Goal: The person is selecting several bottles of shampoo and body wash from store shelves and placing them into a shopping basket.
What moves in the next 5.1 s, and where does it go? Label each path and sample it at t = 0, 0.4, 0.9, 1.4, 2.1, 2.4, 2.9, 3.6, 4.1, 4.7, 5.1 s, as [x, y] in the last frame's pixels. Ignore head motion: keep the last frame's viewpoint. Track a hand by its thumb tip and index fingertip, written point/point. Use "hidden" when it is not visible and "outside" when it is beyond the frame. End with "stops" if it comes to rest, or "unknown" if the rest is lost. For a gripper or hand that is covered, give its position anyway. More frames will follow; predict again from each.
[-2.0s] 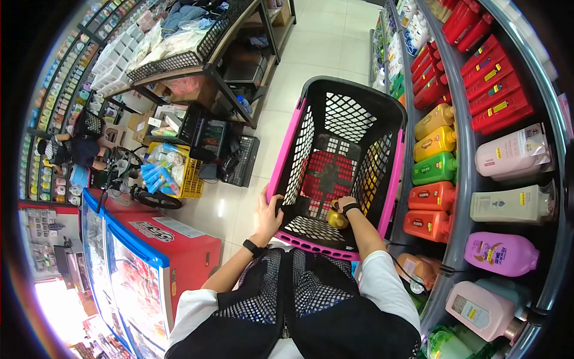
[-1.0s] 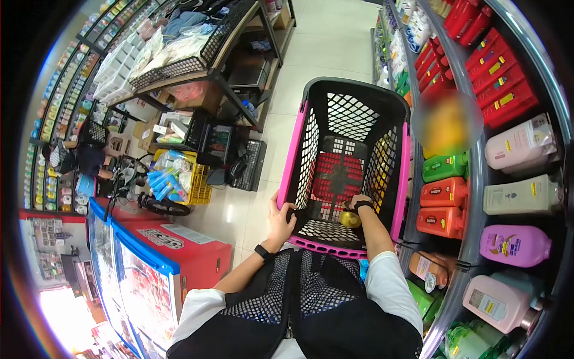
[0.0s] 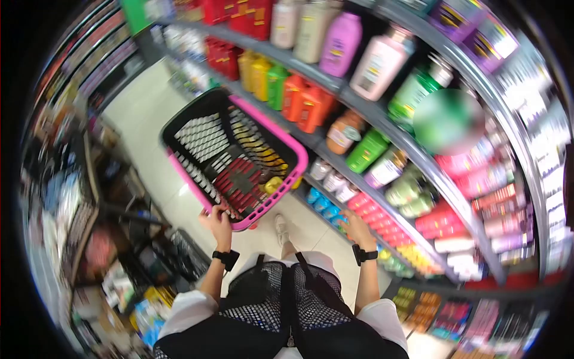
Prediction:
dark blue bottle with gold label: hidden [527, 218] [527, 218] [527, 218] [527, 221] [526, 219] [519, 256] [419, 279] [342, 330] [269, 335] [256, 338]
left hand: [224, 211]/[223, 208] [224, 191]/[225, 188] [227, 186]/[222, 180] [262, 209]/[261, 203] [338, 262]/[334, 255] [324, 280]/[319, 279] [341, 272]/[335, 265] [394, 286]/[392, 281] [338, 334]/[330, 323] [270, 340]/[255, 326] [263, 343]/[248, 333]
right hand: [339, 219]/[341, 212] [355, 263]/[361, 256] [348, 251]/[353, 242] [385, 254]/[387, 247] [513, 213]/[526, 222] [509, 208]/[524, 221] [509, 231]/[517, 244] [410, 284]/[423, 260] [350, 320]/[332, 313] [288, 324]/[261, 319] [272, 324]/[242, 330]

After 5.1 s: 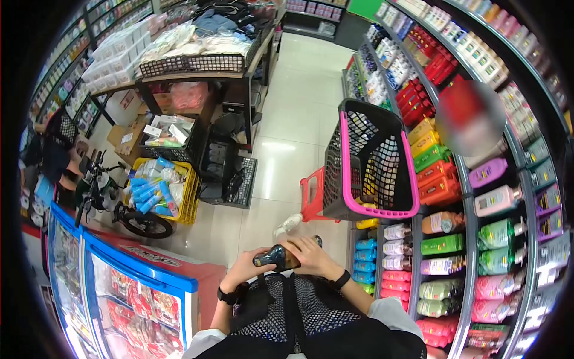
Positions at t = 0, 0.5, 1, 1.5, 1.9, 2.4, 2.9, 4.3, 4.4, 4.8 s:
dark blue bottle with gold label: [278, 258] [307, 188] [366, 159] [380, 160] [380, 183] [385, 192] [465, 131] hidden hidden hidden
left hand: [275, 266]/[272, 248] [306, 185]/[295, 181] [372, 151]/[375, 146] [385, 161]/[382, 152] [387, 186]/[383, 179] [388, 195]/[388, 193] [468, 87]/[463, 95] unknown
right hand: [297, 264]/[282, 240] [320, 201]/[324, 168] [361, 168]/[385, 155] [362, 171]/[367, 172] [370, 176]/[373, 179] [378, 181]/[382, 184] [382, 186]/[383, 189] unknown

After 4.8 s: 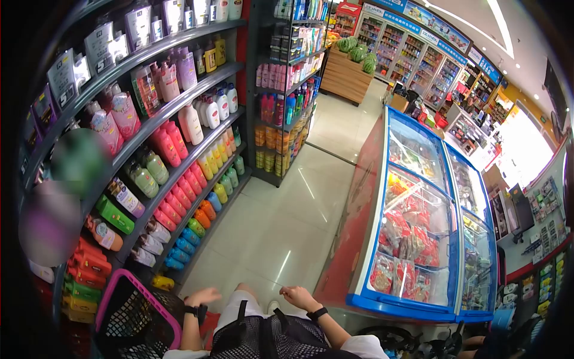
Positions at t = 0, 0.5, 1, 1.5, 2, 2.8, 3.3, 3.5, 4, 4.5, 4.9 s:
lavender pump bottle: [186, 70] [186, 70] [186, 70] [186, 70] [196, 77] [232, 85] [233, 166] [244, 204] [302, 270] [295, 287] [271, 349]
left hand: [220, 294]/[217, 289] [224, 258]/[223, 256] [214, 234]/[212, 234] [240, 226]/[236, 229] [262, 232]/[260, 238] [268, 234]/[266, 240] [256, 202]/[240, 208] [272, 212]/[253, 221] [300, 256]/[284, 277] [307, 326]/[296, 319] [272, 350]/outside
right hand: [283, 293]/[281, 291] [270, 254]/[268, 251] [205, 152]/[201, 144] [196, 103]/[204, 78] [191, 102]/[202, 77] [221, 117]/[215, 94] [255, 190]/[222, 186] [268, 213]/[230, 214] [311, 265]/[282, 283] [295, 280]/[278, 302] [277, 333]/[258, 355]

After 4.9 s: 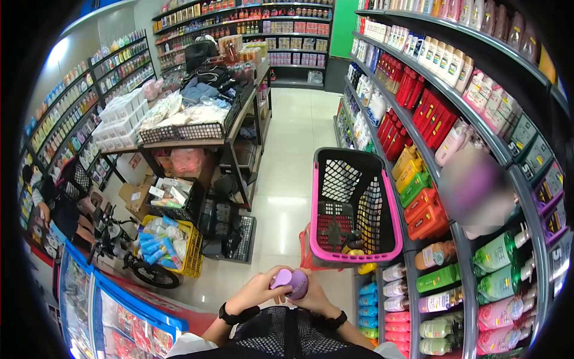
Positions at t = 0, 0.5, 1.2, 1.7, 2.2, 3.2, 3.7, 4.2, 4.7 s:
lavender pump bottle: [291, 283] [304, 224] [363, 165] [374, 196] [371, 221] [371, 225] [381, 210] [349, 227] [349, 227]
left hand: [289, 281]/[292, 265] [300, 213]/[308, 210] [367, 163]/[372, 168] [378, 197]/[382, 200] [374, 221]/[378, 222] [374, 222]/[373, 223] [385, 209]/[386, 212] [393, 268]/[394, 272] [362, 325]/[362, 328]
right hand: [288, 292]/[296, 263] [295, 239]/[308, 214] [334, 206]/[348, 206] [337, 215]/[339, 220] [343, 220]/[343, 223] [347, 224]/[347, 227] [349, 217]/[354, 217] [344, 284]/[346, 284] [329, 314]/[331, 317]

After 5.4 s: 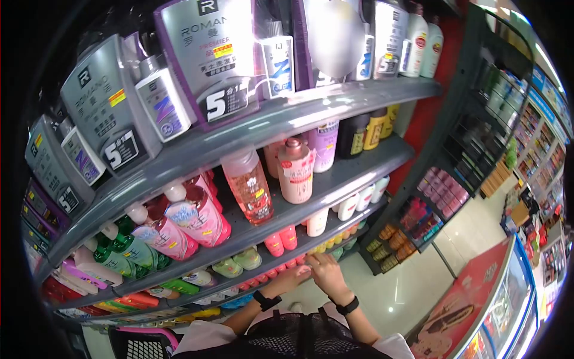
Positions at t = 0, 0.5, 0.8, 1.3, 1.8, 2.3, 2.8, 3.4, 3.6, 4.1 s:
pale pink floral pump bottle: [296, 171] [300, 201] [314, 212] [372, 281] outside outside outside hidden outside outside
left hand: [309, 275]/[307, 272] [332, 310]/[325, 306] [359, 318]/[348, 319] [368, 324]/[361, 323] outside outside outside unknown
right hand: [311, 267]/[309, 259] [292, 228]/[308, 176] [305, 238]/[317, 189] [364, 305]/[350, 278] outside outside outside outside outside outside

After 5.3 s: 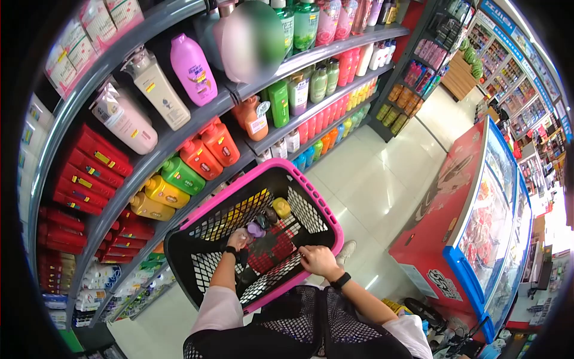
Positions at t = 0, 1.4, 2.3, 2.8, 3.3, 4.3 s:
pale pink floral pump bottle: [244, 237] [267, 231] hidden hidden hidden hidden
translucent red bottle with frosted cap: [392, 33] [392, 33] [392, 33] [370, 22] [379, 30] [450, 150]
left hand: [243, 230]/[244, 229] [350, 208]/[345, 204] [329, 148]/[323, 146] [356, 155]/[348, 156] [385, 155]/[376, 158] [453, 161]/[451, 163]
right hand: [302, 255]/[304, 251] [364, 218]/[362, 215] [364, 63]/[370, 51] [358, 41]/[369, 26] [366, 52]/[367, 38] [430, 173]/[423, 169]

